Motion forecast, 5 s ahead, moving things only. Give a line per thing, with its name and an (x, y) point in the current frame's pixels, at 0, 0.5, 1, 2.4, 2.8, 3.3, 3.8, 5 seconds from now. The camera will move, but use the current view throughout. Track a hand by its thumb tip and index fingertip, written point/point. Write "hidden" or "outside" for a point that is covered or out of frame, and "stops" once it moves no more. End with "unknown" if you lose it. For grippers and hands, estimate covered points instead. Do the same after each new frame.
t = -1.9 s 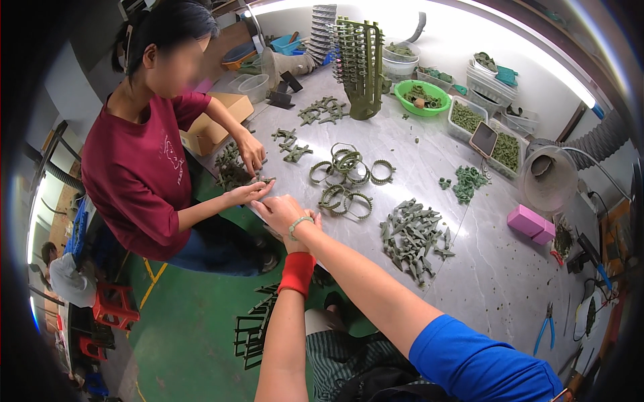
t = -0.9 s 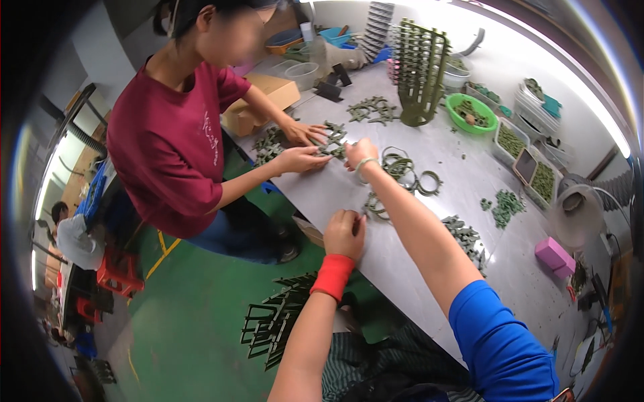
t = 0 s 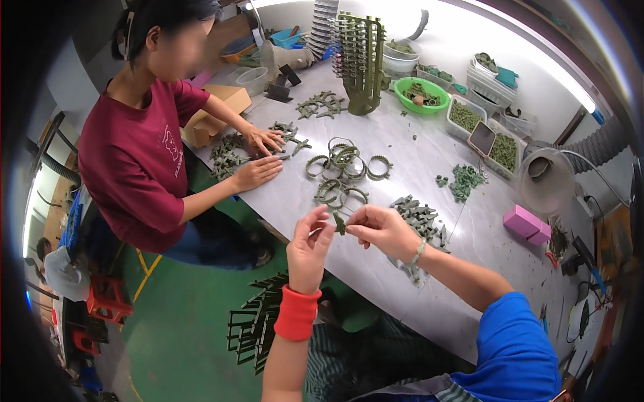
green cross-shaped wax piece: (339, 223) (357, 244) (363, 249) (355, 262) (316, 197) (307, 133) stops
green cross-shaped wax piece: hidden hidden hidden hidden hidden (270, 181) (269, 183) (337, 245)
left hand: (326, 226)/(324, 211) (354, 249)/(353, 240) (360, 252)/(359, 244) (351, 251)/(343, 239) (315, 230)/(313, 227) (320, 227)/(318, 225) (320, 229)/(319, 224) (314, 229)/(314, 225)
right hand: (350, 229)/(350, 228) (367, 250)/(365, 242) (368, 250)/(366, 244) (370, 265)/(365, 266) (327, 194)/(324, 195) (304, 149)/(302, 151) (281, 186)/(280, 181) (345, 245)/(335, 239)

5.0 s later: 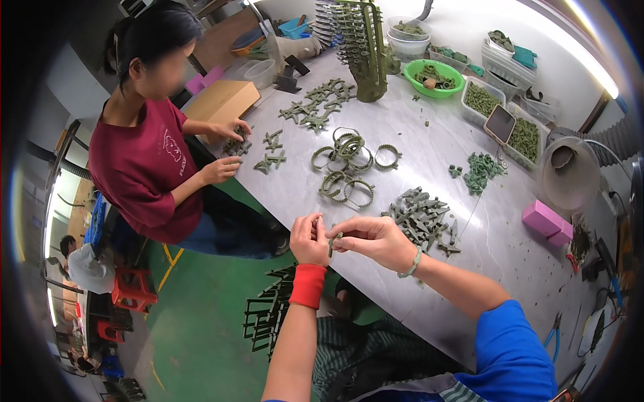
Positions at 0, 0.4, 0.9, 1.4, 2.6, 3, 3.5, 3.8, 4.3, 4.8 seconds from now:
green cross-shaped wax piece: (333, 242) (328, 250) (333, 263) (335, 265) (311, 227) hidden hidden hidden hidden hidden
left hand: (320, 222)/(320, 217) (320, 221)/(319, 217) (320, 222)/(320, 217) (319, 221)/(319, 218) (318, 223)/(317, 218) (327, 218)/(326, 216) (309, 370)/(309, 369) outside outside outside
right hand: (343, 241)/(333, 235) (341, 245)/(326, 240) (341, 246)/(334, 236) (339, 248)/(335, 235) (322, 226)/(320, 218) (306, 176)/(310, 169) (335, 232)/(328, 225) (325, 236)/(326, 238) (323, 224)/(325, 219) (288, 309)/(282, 304)

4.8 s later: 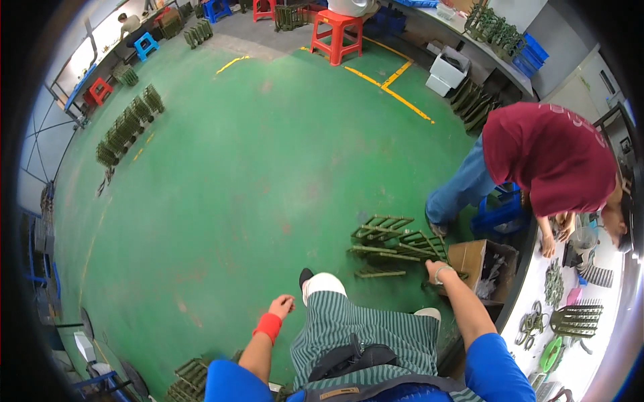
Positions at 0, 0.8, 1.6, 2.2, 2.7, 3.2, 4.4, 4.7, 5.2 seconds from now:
green wax tree frame with attached pieces: hidden (503, 41) (503, 41) (503, 41) (491, 37) (477, 10) (457, 19) stops
left hand: (292, 301)/(293, 301) (234, 213)/(233, 215) (302, 89)/(301, 92) (399, 14)/(399, 16) (417, 6)/(417, 8) (445, 5)/(446, 8) (434, 0)/(436, 4) stops
right hand: (432, 277)/(429, 265) (406, 281)/(403, 285) (422, 94)/(419, 100) (489, 16)/(491, 18) (491, 22)/(491, 22) outside (472, 3)/(474, 5) (472, 1)/(473, 3) outside

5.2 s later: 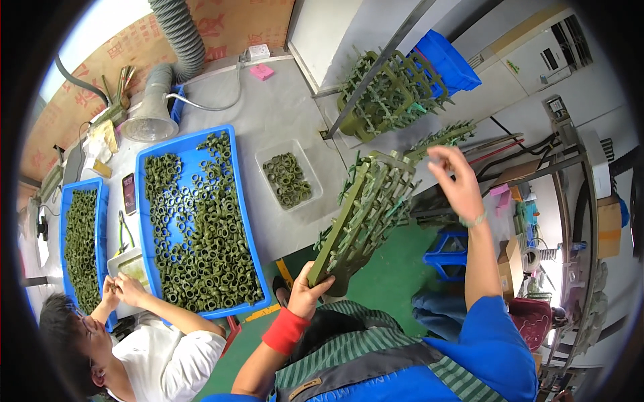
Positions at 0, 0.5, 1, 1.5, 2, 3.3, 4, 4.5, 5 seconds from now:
green cross-shaped wax piece: hidden hidden hidden hidden hidden (416, 235) (391, 213) (366, 199) (361, 199)
green wax tree frame with attached pieces: (362, 219) (361, 213) (361, 220) (358, 224) (355, 223) (342, 224) stops
left hand: (334, 282)/(328, 266) (338, 281)/(332, 270) (339, 287)/(334, 271) (340, 293)/(334, 272) (341, 293)/(335, 276) (329, 296)/(322, 284) stops
right hand: (433, 167)/(433, 153) (369, 239)/(375, 225) (373, 241)/(362, 234) (361, 255)/(365, 246) (342, 242)/(358, 242) (410, 239)/(405, 231) (376, 221)/(375, 215) (354, 199)/(357, 195) (348, 199)/(352, 198)

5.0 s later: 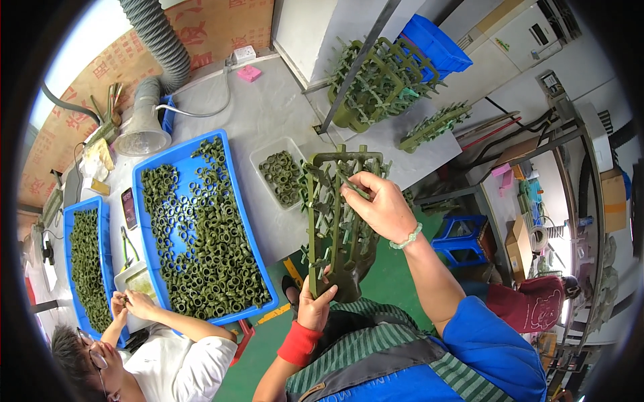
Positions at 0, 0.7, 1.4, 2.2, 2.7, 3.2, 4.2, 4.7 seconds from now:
green cross-shaped wax piece: (358, 190) (394, 191) (403, 207) (407, 209) (410, 211) (414, 214) (331, 139) (322, 138)
green wax tree frame with attached pieces: (341, 221) (344, 225) (335, 224) (338, 228) (340, 229) (338, 229) (353, 233) (348, 234)
left hand: (335, 291)/(324, 277) (331, 293)/(324, 285) (329, 298)/(322, 285) (333, 300)/(324, 291) (333, 302)/(325, 293) (329, 303)/(322, 294) (338, 308)/(330, 298) (334, 310)/(325, 299)
right hand: (345, 192)/(350, 190) (378, 196)/(371, 192) (387, 206)/(374, 209) (388, 212)/(375, 215) (390, 214)/(377, 217) (393, 217)/(379, 220) (316, 161)/(318, 160) (308, 162)/(310, 160)

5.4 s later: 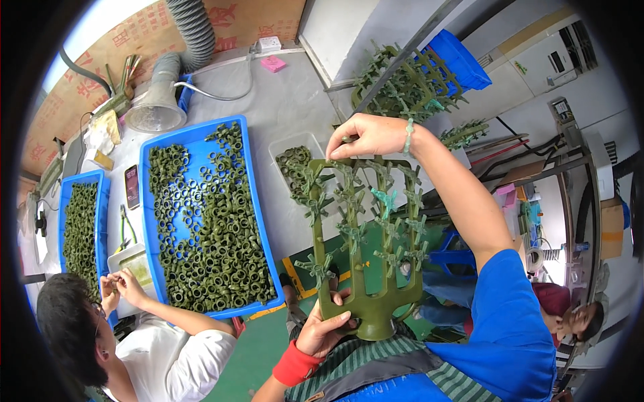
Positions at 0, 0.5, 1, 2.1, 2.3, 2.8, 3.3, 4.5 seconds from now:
green cross-shaped wax piece: (348, 140) (373, 125) (387, 149) (401, 159) (402, 166) (389, 181) (422, 171) (414, 201)
green wax tree frame with attached pieces: (365, 239) (353, 237) (345, 236) (343, 232) (344, 231) (340, 231) (328, 227) (327, 220)
left hand: (346, 314)/(338, 302) (345, 315)/(332, 302) (345, 315)/(333, 296) (342, 317)/(330, 296) (340, 316)/(326, 289) (340, 313)/(327, 288) (336, 312)/(322, 287) (334, 304)/(320, 292)
right hand: (333, 157)/(332, 158) (356, 134)/(353, 142) (364, 162)/(367, 165) (382, 171)/(372, 173) (385, 178)/(374, 174) (377, 182)/(388, 176) (411, 174)/(407, 183) (415, 181)/(402, 171)

